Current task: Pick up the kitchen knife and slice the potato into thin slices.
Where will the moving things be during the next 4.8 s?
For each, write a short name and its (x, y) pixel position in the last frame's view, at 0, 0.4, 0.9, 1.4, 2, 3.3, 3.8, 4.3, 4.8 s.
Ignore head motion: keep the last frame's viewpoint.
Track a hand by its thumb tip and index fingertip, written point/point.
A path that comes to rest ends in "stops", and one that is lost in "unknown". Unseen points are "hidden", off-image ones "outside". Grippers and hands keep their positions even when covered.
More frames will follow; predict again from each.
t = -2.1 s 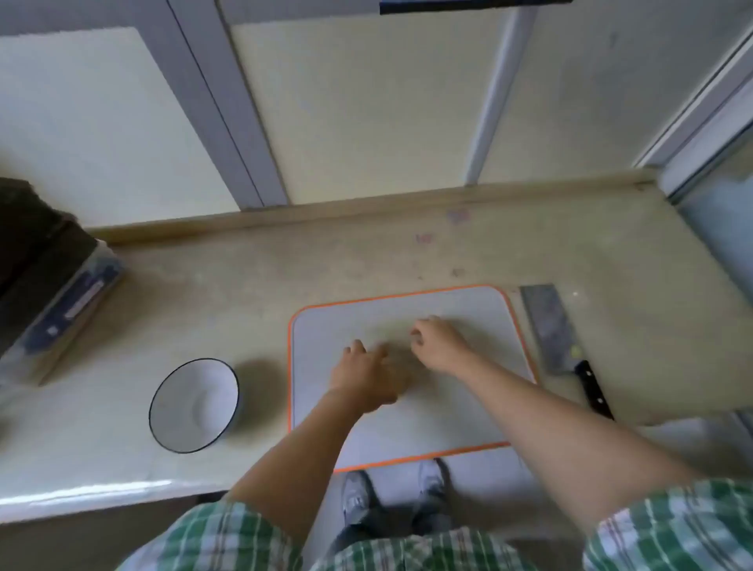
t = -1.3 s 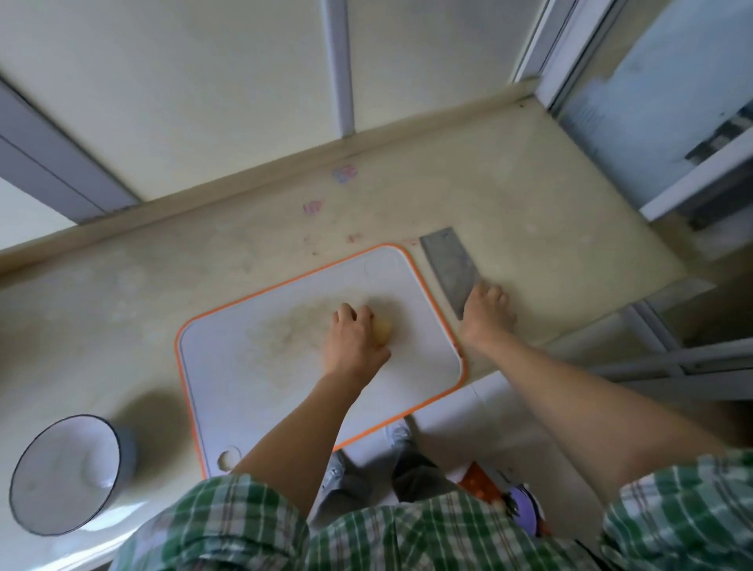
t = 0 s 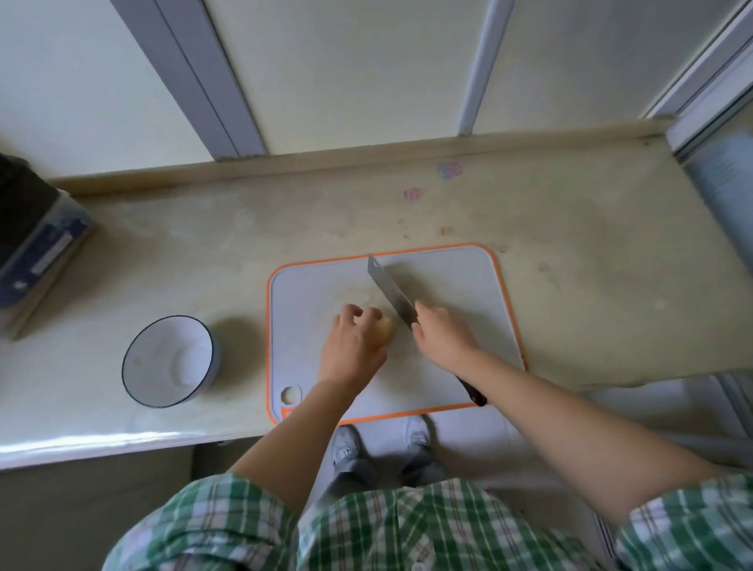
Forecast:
cleaver with black handle: (398, 298) (390, 303) (387, 307) (379, 305) (392, 309) stops
left hand: (382, 346)/(375, 316) (381, 346)/(372, 326) (381, 342)/(370, 328) (380, 342)/(366, 336) (384, 342)/(372, 326) stops
right hand: (414, 319)/(420, 317) (411, 321)/(419, 321) (414, 323)/(417, 323) (406, 331)/(411, 331) (418, 328)/(423, 329) (422, 333)/(430, 336) (416, 337)/(425, 339) (425, 338)/(433, 340) (418, 337)/(424, 336)

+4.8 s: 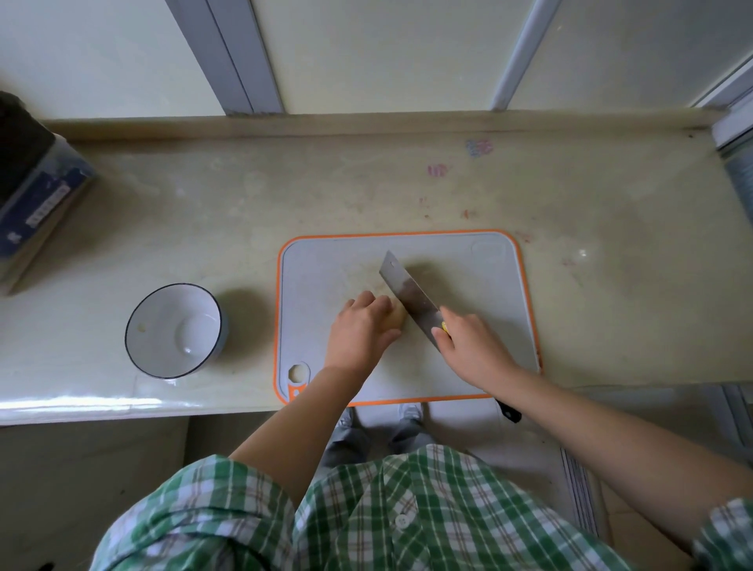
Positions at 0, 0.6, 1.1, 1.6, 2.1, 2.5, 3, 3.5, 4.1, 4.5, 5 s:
cleaver with black handle: (415, 300) (417, 300) (408, 297) (404, 287) (412, 296) (402, 294) (408, 286) (411, 297) (392, 292) (406, 284) (412, 302)
right hand: (435, 327)/(442, 326) (441, 323)/(450, 326) (428, 321)/(436, 324) (422, 312)/(430, 314) (436, 319)/(445, 321) (423, 318)/(429, 320) (426, 308)/(433, 311) (436, 320)/(445, 323) (415, 319)/(422, 319) (425, 306)/(433, 307) (438, 322)/(448, 326)

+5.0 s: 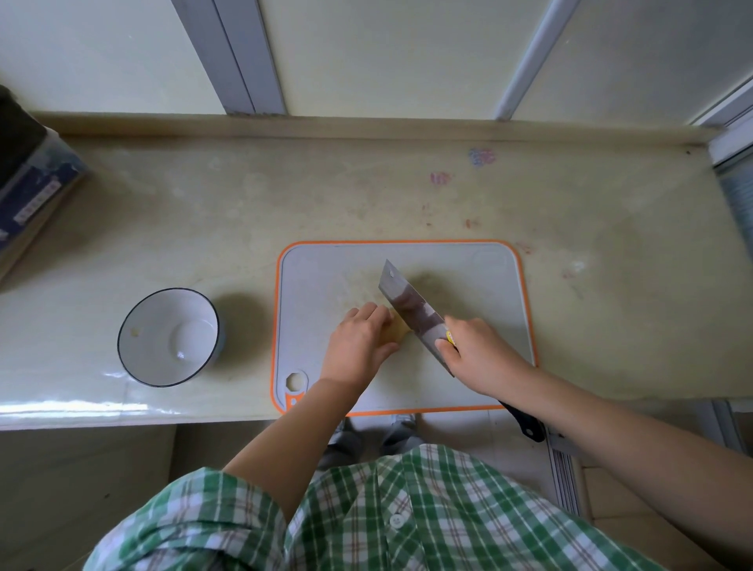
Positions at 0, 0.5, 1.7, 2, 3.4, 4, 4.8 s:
cleaver with black handle: (415, 313) (401, 307) (388, 299) (402, 295) (404, 297) (410, 312) (403, 296)
right hand: (441, 334)/(451, 339) (421, 337)/(428, 338) (412, 329)/(417, 321) (420, 319)/(429, 323) (422, 323)/(431, 326) (432, 339)/(442, 345) (422, 324)/(428, 323)

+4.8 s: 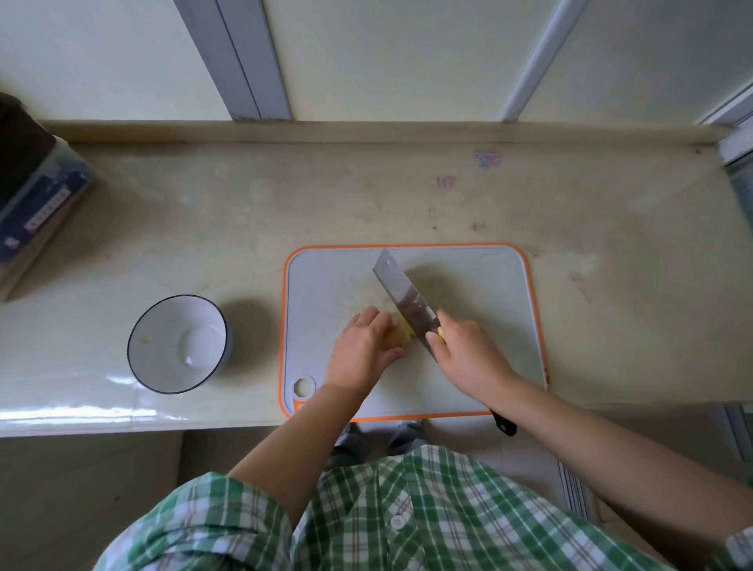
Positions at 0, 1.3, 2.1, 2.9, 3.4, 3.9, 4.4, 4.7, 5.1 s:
cleaver with black handle: (409, 301) (406, 310) (403, 315) (397, 307) (409, 318) (412, 322) (395, 314) (392, 311) (406, 310)
right hand: (429, 329)/(435, 328) (424, 337)/(430, 333) (424, 344)/(430, 347) (416, 335)/(424, 332) (430, 340)/(436, 337) (435, 347)/(440, 347) (416, 341)/(422, 342) (412, 342)/(421, 340) (430, 337)/(434, 328)

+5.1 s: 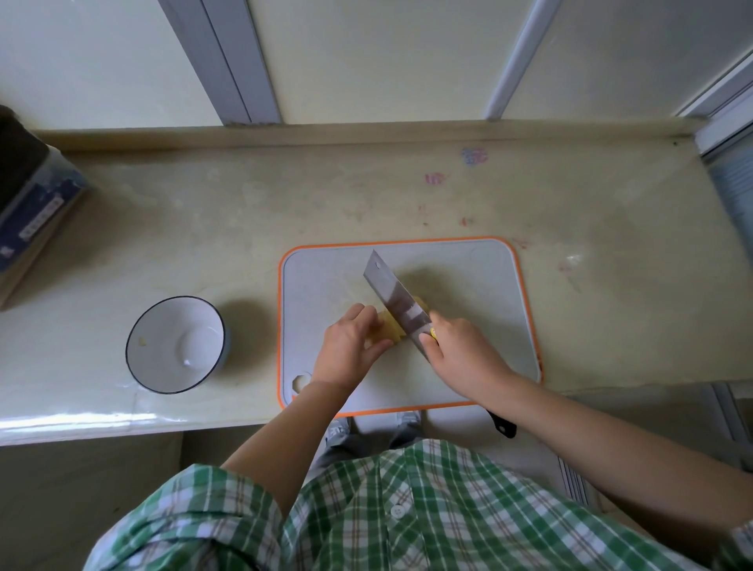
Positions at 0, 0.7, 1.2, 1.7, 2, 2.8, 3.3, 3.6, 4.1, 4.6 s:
cleaver with black handle: (400, 303) (395, 313) (379, 305) (396, 298) (395, 310) (378, 307) (393, 303) (394, 313) (383, 311) (377, 307)
right hand: (424, 327)/(428, 320) (415, 338)/(421, 342) (400, 333)/(407, 332) (418, 321)/(421, 309) (419, 335)/(425, 332) (400, 335)/(408, 334) (417, 328)/(419, 316) (418, 339)/(426, 338) (407, 336)/(414, 337) (400, 336)/(408, 336)

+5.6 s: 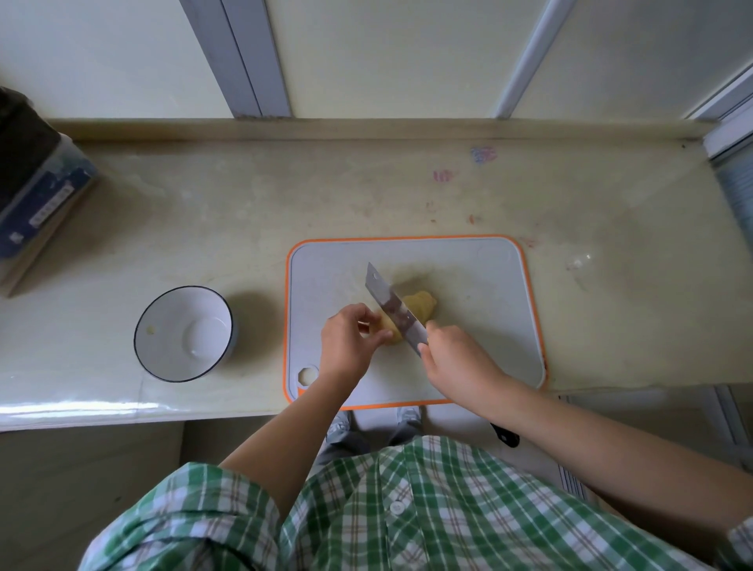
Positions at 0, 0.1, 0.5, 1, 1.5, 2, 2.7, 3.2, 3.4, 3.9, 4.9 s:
cleaver with black handle: (398, 311) (402, 324) (397, 296) (407, 313) (407, 311) (404, 314) (379, 302) (387, 304) (387, 310) (395, 298) (402, 316)
right hand: (422, 340)/(428, 344) (423, 349)/(428, 353) (417, 323)/(424, 320) (429, 337)/(436, 338) (428, 335)/(434, 340) (427, 339)/(433, 344) (403, 330)/(410, 329) (414, 331)/(417, 321) (428, 342)/(405, 307) (422, 321)/(418, 300) (436, 344)/(426, 318)

